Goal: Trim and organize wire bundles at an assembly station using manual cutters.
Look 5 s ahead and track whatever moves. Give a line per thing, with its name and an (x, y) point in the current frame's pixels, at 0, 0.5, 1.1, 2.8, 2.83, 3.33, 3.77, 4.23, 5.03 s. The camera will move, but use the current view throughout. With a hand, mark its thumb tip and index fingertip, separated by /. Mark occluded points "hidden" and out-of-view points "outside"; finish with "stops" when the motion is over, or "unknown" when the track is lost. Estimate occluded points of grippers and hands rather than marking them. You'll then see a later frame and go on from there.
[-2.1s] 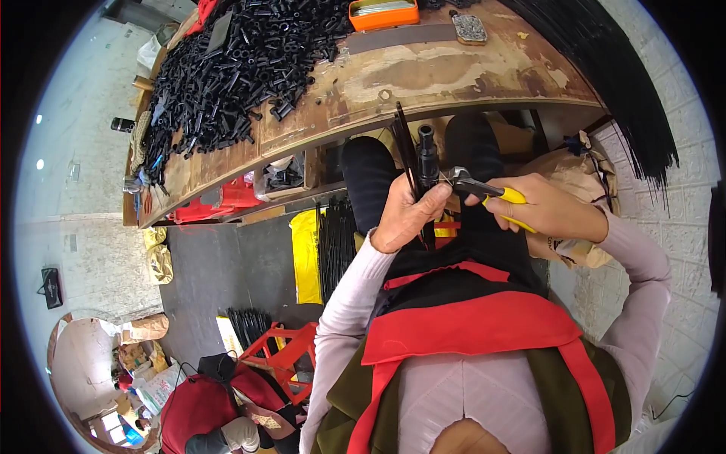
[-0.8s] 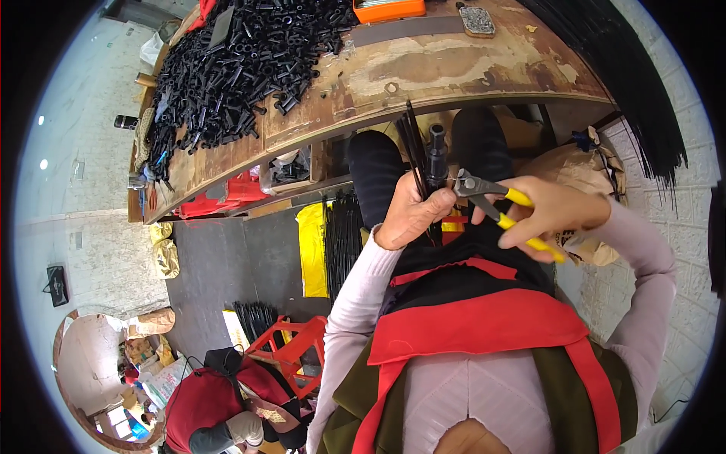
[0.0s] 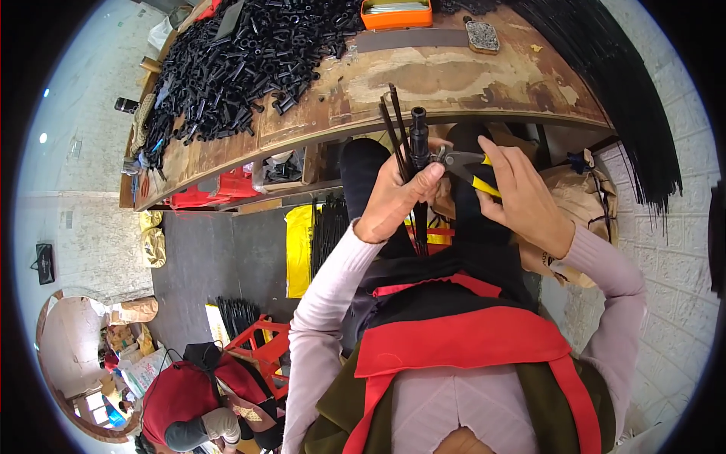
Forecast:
yellow-handled cutters: (470, 169) (482, 198) (490, 200) (482, 37) (481, 35) (505, 14) (486, 64) (482, 122) (473, 156)
black rib bundle with plastic runner: (414, 165) (424, 165) (426, 169) (409, 136) (407, 136) (402, 163) (393, 168) (406, 168) (396, 183)
left hand: (441, 167)/(445, 146) (457, 185)/(465, 162) (463, 188)/(470, 167) (433, 137)/(436, 133) (432, 139)/(435, 135) (429, 169)/(432, 162) (422, 174)/(425, 165) (403, 171)/(432, 143) (382, 186)/(427, 154)
right hand: (487, 194)/(483, 144) (499, 240)/(482, 220) (502, 237)/(488, 214) (499, 49)/(497, 42) (496, 46)/(496, 40) (489, 20)/(490, 24) (474, 84)/(464, 79) (449, 160)/(449, 147) (432, 186)/(435, 174)

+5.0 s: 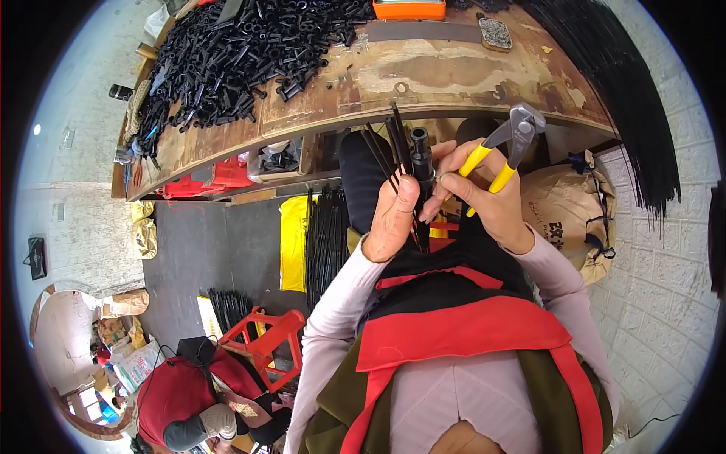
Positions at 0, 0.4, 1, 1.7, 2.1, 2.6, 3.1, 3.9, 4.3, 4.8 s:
yellow-handled cutters: (503, 153) (506, 153) (479, 145) (490, 201) (490, 204) (486, 204) (481, 117) (508, 82) stops
black rib bundle with plastic runner: (413, 176) (414, 171) (405, 166) (413, 171) (418, 171) (418, 165) (396, 163) (544, 177) (445, 200) (433, 204)
left hand: (403, 178)/(442, 148) (408, 175)/(443, 146) (395, 162)/(441, 141) (402, 178)/(445, 183) (409, 177)/(453, 183) (412, 163)/(454, 170) (368, 118)/(395, 123) (387, 142)/(416, 138) (410, 184)/(428, 189) (426, 189)/(419, 176)
right hand: (451, 180)/(453, 168) (452, 178)/(455, 165) (456, 168)/(460, 164) (494, 215)/(474, 199) (492, 218)/(474, 203) (496, 214)/(487, 212) (486, 135)/(489, 107) (646, 208)/(645, 187) (444, 214)/(441, 183) (429, 195)/(445, 176)

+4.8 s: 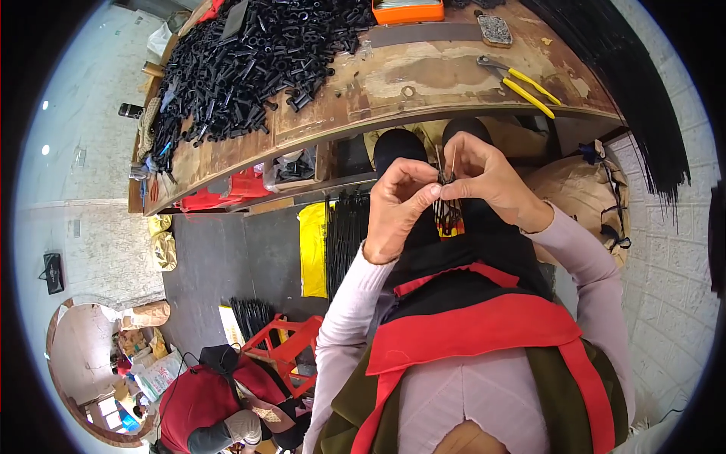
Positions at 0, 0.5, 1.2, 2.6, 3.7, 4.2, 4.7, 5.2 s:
black rib bundle with plastic runner: (446, 202) (459, 199) (456, 188) (481, 156) (487, 199) (521, 189) (540, 180) (463, 175)
small black plastic cap: hidden hidden hidden (493, 87) (507, 152) (549, 164) (558, 160) (440, 123)
left hand: (439, 187)/(431, 176) (459, 188)/(456, 179) (447, 165)/(444, 157) (495, 154)/(494, 140) (505, 175)/(503, 155) (523, 167)/(532, 164) (535, 166)/(539, 161) (463, 144)/(438, 117)
right hand: (441, 194)/(456, 174) (458, 205)/(468, 184) (460, 177)/(470, 162) (499, 99)/(489, 84) (522, 160)/(521, 147) (552, 182)/(563, 164) (562, 180)/(569, 163) (464, 179)/(461, 169)

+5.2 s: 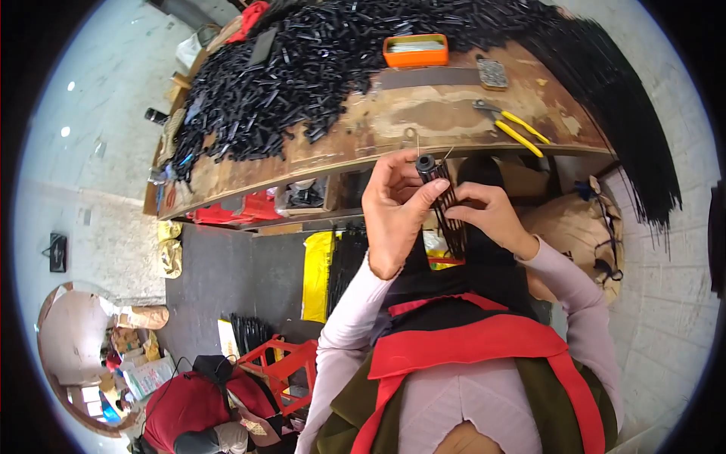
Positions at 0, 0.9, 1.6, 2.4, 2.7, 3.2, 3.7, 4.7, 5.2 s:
yellow-handled cutters: (508, 123) (508, 123) (508, 123) (518, 123) (475, 210) (466, 239) (470, 241) (478, 226) (481, 224)
black rib bundle with plastic runner: (447, 210) (404, 217) (411, 207) (419, 201) (417, 234) (421, 259) (420, 258) (427, 247) (432, 240)
small black plastic cap: (425, 165) (373, 171) (387, 156) (407, 166) (407, 202) (411, 230) (413, 231) (419, 219) (426, 213)
left hand: (444, 183)/(424, 159) (388, 182)/(372, 162) (398, 162)/(397, 140) (421, 176)/(425, 170) (430, 207)/(427, 181) (440, 243)/(443, 218) (440, 248)/(450, 224) (446, 233)/(451, 204) (449, 230)/(459, 202)
right hand: (450, 215)/(448, 205) (403, 218)/(406, 213) (405, 203)/(410, 197) (526, 125)/(507, 134) (483, 223)/(467, 200) (476, 247)/(456, 225) (481, 259)/(470, 240) (489, 256)/(482, 223) (497, 254)/(491, 205)

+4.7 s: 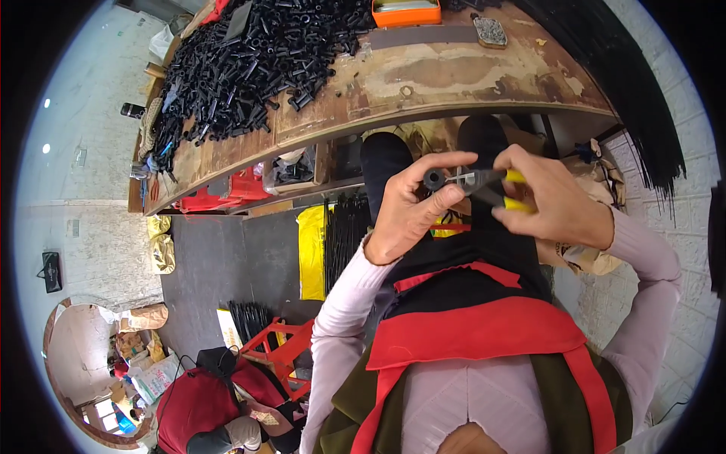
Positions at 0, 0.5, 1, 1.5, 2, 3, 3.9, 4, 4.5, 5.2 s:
yellow-handled cutters: (496, 186) (503, 182) (496, 159) (496, 164) (488, 185) (492, 34) (514, 17) (509, 29) (506, 119) (505, 138)
black rib bundle with plastic runner: (445, 210) (449, 202) (444, 197) (449, 194) (445, 202) (443, 134) (446, 182) (441, 195) (442, 198) (447, 204)
small black plastic cap: (433, 178) (441, 172) (431, 156) (433, 162) (428, 165) (427, 117) (436, 157) (433, 166) (436, 156) (445, 162)
left hand: (466, 193)/(468, 161) (469, 189)/(475, 159) (457, 168)/(462, 141) (464, 174)/(464, 149) (455, 179)/(443, 169) (435, 114)/(444, 106) (447, 157)/(460, 149) (442, 168)/(457, 152) (428, 160)/(451, 130) (435, 163)/(463, 135)
right hand: (508, 219)/(499, 182) (518, 215)/(510, 163) (515, 183)/(509, 138) (517, 188)/(504, 147) (496, 205)/(490, 197) (506, 51)/(505, 46) (493, 20)/(497, 28) (494, 30)/(493, 38) (474, 147)/(469, 149) (469, 164)/(465, 167)

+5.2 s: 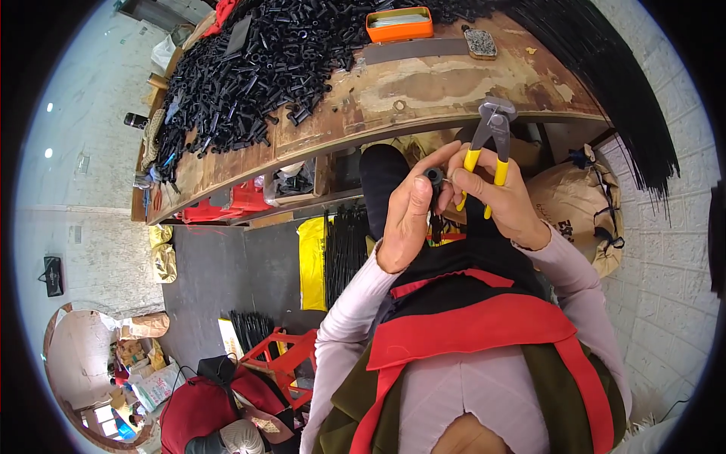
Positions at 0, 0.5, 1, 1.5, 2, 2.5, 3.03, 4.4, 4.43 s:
yellow-handled cutters: (488, 151) (492, 175) (489, 194) (490, 204) (494, 222) (497, 201) (461, 138) (501, 94) (501, 94)
black rib bundle with plastic runner: (436, 216) (434, 208) (435, 202) (436, 210) (435, 215) (444, 213) (310, 167) hidden hidden
small black plastic cap: (433, 176) (432, 168) (434, 167) (436, 175) (435, 189) (442, 186) (295, 137) hidden hidden
left hand: (422, 178)/(451, 149) (425, 172)/(447, 144) (427, 170)/(451, 174) (425, 171)/(452, 185) (427, 192)/(448, 193) (436, 187)/(457, 189) (249, 138)/(310, 123) (364, 176)/(369, 169) (368, 177)/(373, 169)
right hand: (455, 177)/(453, 180) (448, 175)/(452, 163) (490, 210)/(491, 205) (490, 214)/(473, 193) (494, 228)/(476, 237) (507, 216)/(490, 197) (462, 154)/(447, 131) (590, 69)/(593, 63) (589, 70)/(592, 64)

